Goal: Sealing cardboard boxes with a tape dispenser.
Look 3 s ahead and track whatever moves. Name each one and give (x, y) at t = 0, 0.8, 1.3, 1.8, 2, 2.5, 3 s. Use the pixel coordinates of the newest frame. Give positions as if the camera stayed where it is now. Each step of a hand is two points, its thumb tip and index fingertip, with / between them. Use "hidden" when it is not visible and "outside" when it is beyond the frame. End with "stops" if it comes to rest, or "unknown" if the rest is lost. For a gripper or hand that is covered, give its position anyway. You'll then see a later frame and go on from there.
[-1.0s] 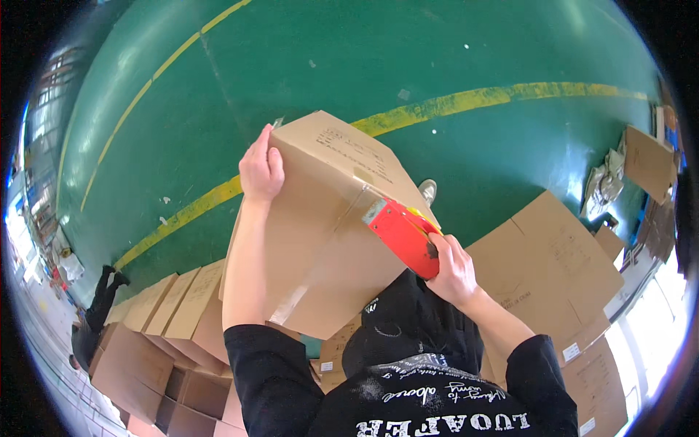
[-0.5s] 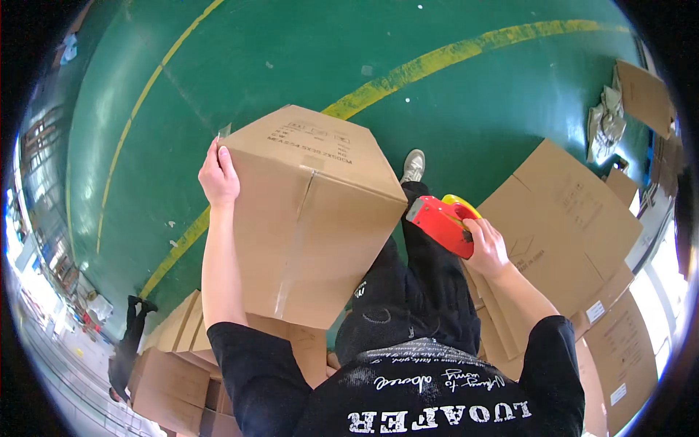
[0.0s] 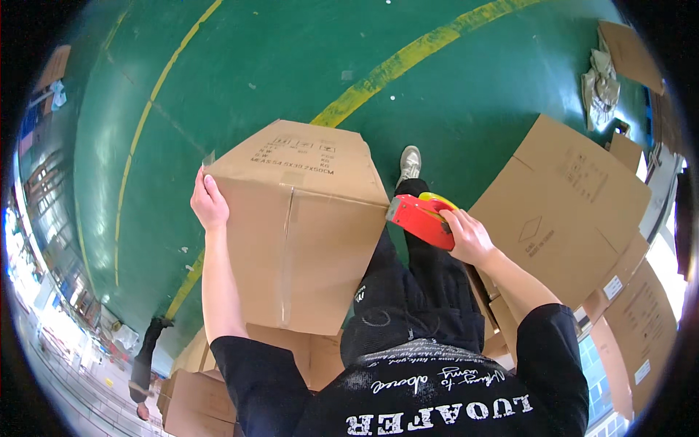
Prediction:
red tape dispenser with yellow tape roll: (423, 219) (420, 218) (411, 213) (407, 213) (428, 216) (404, 191) (443, 207)
left hand: (207, 176)/(203, 165) (204, 177)/(200, 166) (260, 184)/(223, 172) (364, 202)/(329, 168) (367, 207)/(328, 169) (360, 207)/(346, 177) (352, 236)/(355, 210)
right hand: (450, 234)/(444, 211) (445, 235)/(442, 210) (437, 226)/(431, 203) (432, 223)/(425, 205) (446, 225)/(442, 210) (405, 208)/(407, 195) (450, 225)/(455, 209)

